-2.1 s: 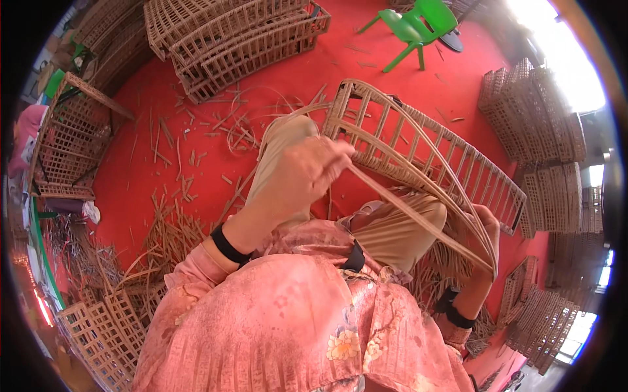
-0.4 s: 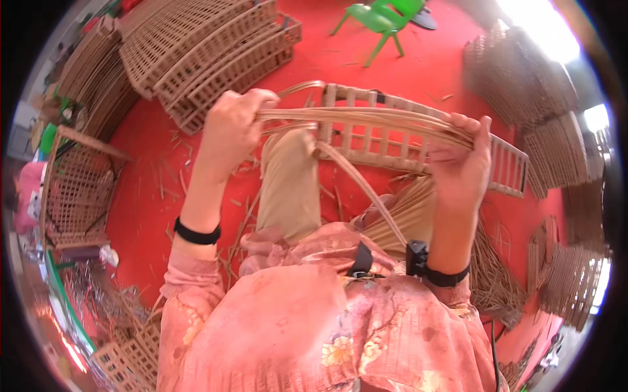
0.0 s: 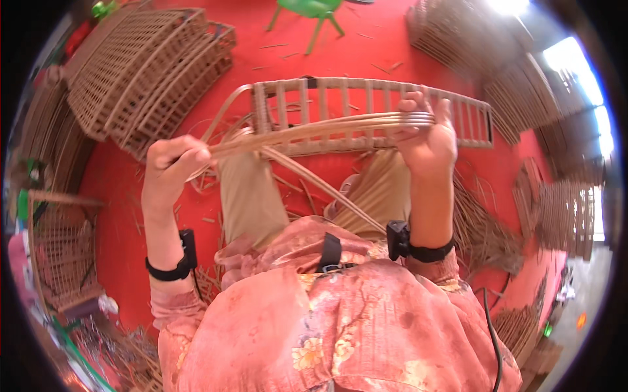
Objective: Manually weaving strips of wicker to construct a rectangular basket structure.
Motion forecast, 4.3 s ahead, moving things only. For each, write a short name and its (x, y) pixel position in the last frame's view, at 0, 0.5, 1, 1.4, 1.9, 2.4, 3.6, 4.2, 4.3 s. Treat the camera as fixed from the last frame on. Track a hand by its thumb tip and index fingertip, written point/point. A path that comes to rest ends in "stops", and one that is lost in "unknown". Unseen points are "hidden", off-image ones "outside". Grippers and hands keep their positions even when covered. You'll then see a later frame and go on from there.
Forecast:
bunch of long wicker strips: (314, 130) (294, 154) (286, 160) (302, 131) (255, 151) (274, 200) (314, 170) (321, 173) (320, 173)
left hand: (207, 155)/(209, 158) (226, 155)/(219, 176) (209, 151)/(203, 175) (142, 133)/(153, 160) (129, 135)/(120, 134) (178, 150)/(175, 144) (280, 183)/(287, 180) (297, 186)/(308, 169) (298, 187)/(309, 171)
right hand: (444, 100)/(423, 92) (392, 139)/(372, 126) (370, 150)/(356, 151) (429, 135)/(415, 135) (354, 111)/(336, 118) (367, 122)/(354, 127) (384, 131)/(380, 116) (356, 145)/(363, 115) (358, 144)/(366, 114)

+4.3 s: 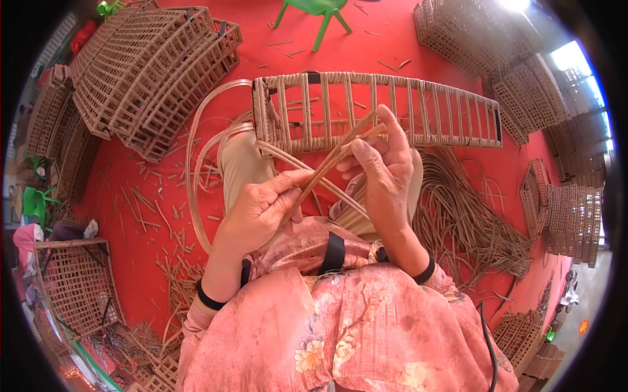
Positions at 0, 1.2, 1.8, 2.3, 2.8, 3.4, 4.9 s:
bunch of long wicker strips: (319, 174) (310, 186) (303, 177) (293, 175) (237, 145) (202, 147) (235, 103)
left hand: (296, 189)/(308, 172) (295, 192)/(306, 203) (304, 189)/(305, 161) (288, 185)/(283, 175) (234, 154)/(234, 145) (260, 116)/(259, 115) (305, 117)/(303, 107)
right hand: (357, 144)/(366, 112) (368, 146)/(359, 138) (333, 153)/(330, 137) (322, 157)/(318, 146) (326, 118)/(323, 104) (297, 111)/(297, 116) (341, 113)/(342, 121)

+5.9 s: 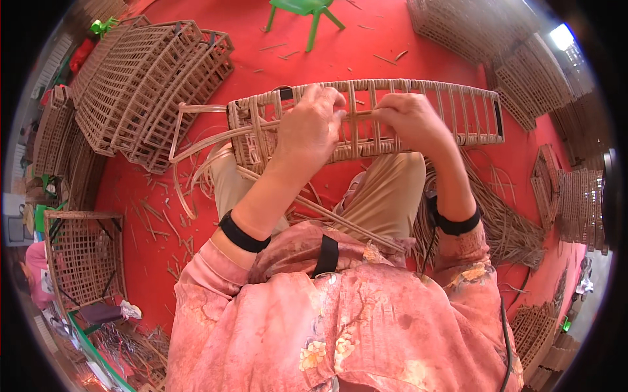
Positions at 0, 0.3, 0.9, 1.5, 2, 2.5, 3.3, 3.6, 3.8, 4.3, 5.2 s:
rectangular wicker basket frame: (365, 118) (365, 118) (365, 118) (365, 118) (369, 113) (358, 116) (338, 96) (309, 104) (307, 108) (322, 111) (313, 107)
bunch of long wicker strips: (260, 126) (281, 124) (288, 122) (312, 120) (294, 120) (287, 123) (273, 73) (250, 91) (252, 95) (341, 87) (277, 91)
left hand: (342, 110)/(340, 102) (375, 106)/(376, 98) (372, 107)/(369, 98) (414, 95)/(406, 98) (410, 102)/(401, 98) (373, 157)/(379, 138) (279, 108)/(307, 90) (248, 128)/(271, 111) (244, 131)/(265, 113) (327, 83)/(338, 70) (354, 88)/(348, 85)
right hand: (376, 112)/(380, 119) (406, 100)/(400, 101) (394, 114)/(385, 116) (442, 96)/(434, 97) (421, 105)/(421, 112) (432, 107)/(430, 112) (377, 76)/(378, 82) (345, 93)/(345, 97) (358, 92)/(356, 91) (406, 88)/(406, 85) (371, 101)/(374, 109)

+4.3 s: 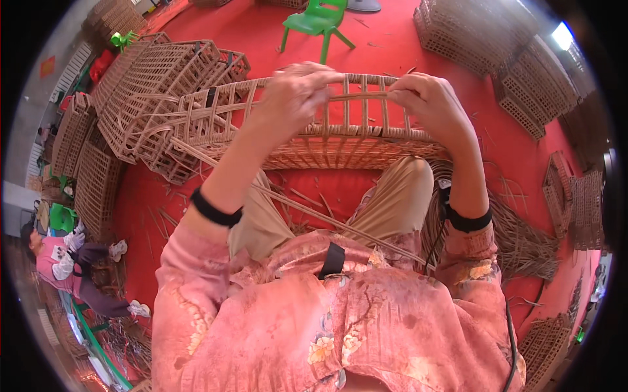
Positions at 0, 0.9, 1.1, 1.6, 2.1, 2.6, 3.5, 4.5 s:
rectangular wicker basket frame: (324, 120) (318, 121) (320, 121) (318, 119) (324, 120) (322, 119) (305, 122) (314, 124)
bunch of long wicker strips: (339, 97) (286, 104) (295, 104) (306, 103) (322, 103) (323, 103) (310, 106) (330, 106)
left hand: (325, 93)/(334, 81) (354, 100)/(350, 98) (377, 92)/(375, 88) (392, 102)/(387, 95) (424, 102)/(422, 97) (425, 106)/(418, 105) (369, 116)/(362, 105) (182, 122)/(182, 118)
right hand: (395, 93)/(397, 92) (369, 110)/(373, 119) (399, 103)/(401, 110) (402, 105)/(396, 109) (444, 103)/(442, 107) (440, 116)/(437, 120) (523, 134)/(519, 135) (522, 159)/(522, 166)

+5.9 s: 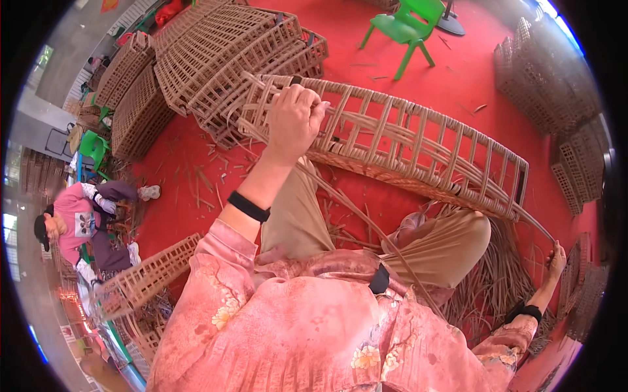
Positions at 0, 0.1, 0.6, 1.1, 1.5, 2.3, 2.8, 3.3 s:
rectangular wicker basket frame: (388, 140) (389, 139) (390, 142) (394, 142) (396, 142) (406, 146) (409, 146) (414, 149)
bunch of long wicker strips: (402, 134) (402, 135) (405, 126) (403, 129) (407, 134) (419, 140) (429, 140) (435, 147)
left hand: (326, 102)/(318, 103) (327, 104)/(315, 107) (333, 116)/(333, 106) (324, 122)/(322, 114) (354, 130)/(348, 119) (386, 141)/(379, 131) (409, 154)/(411, 135) (429, 163)/(430, 147)

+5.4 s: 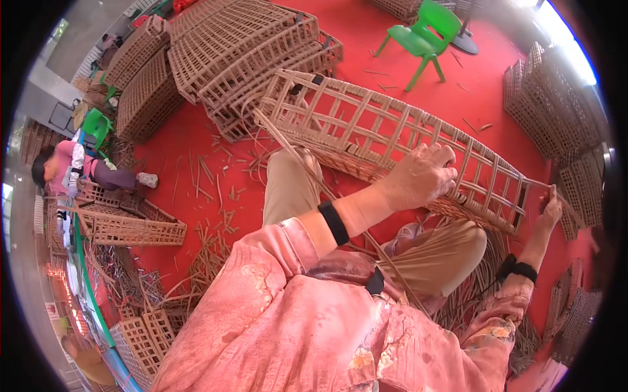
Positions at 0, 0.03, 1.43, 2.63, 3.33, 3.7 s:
rectangular wicker basket frame: (392, 145) (393, 146) (409, 192) (414, 195) (407, 151) (414, 154)
left hand: (450, 192)/(451, 181) (450, 189)/(452, 178) (326, 150)/(335, 134) (360, 152)/(376, 135) (352, 99)/(365, 93) (384, 117)/(398, 107)
right hand: (554, 186)/(549, 190) (554, 189)/(550, 193) (362, 161)/(365, 132) (398, 162)/(393, 142) (409, 121)/(407, 101) (419, 132)/(422, 115)

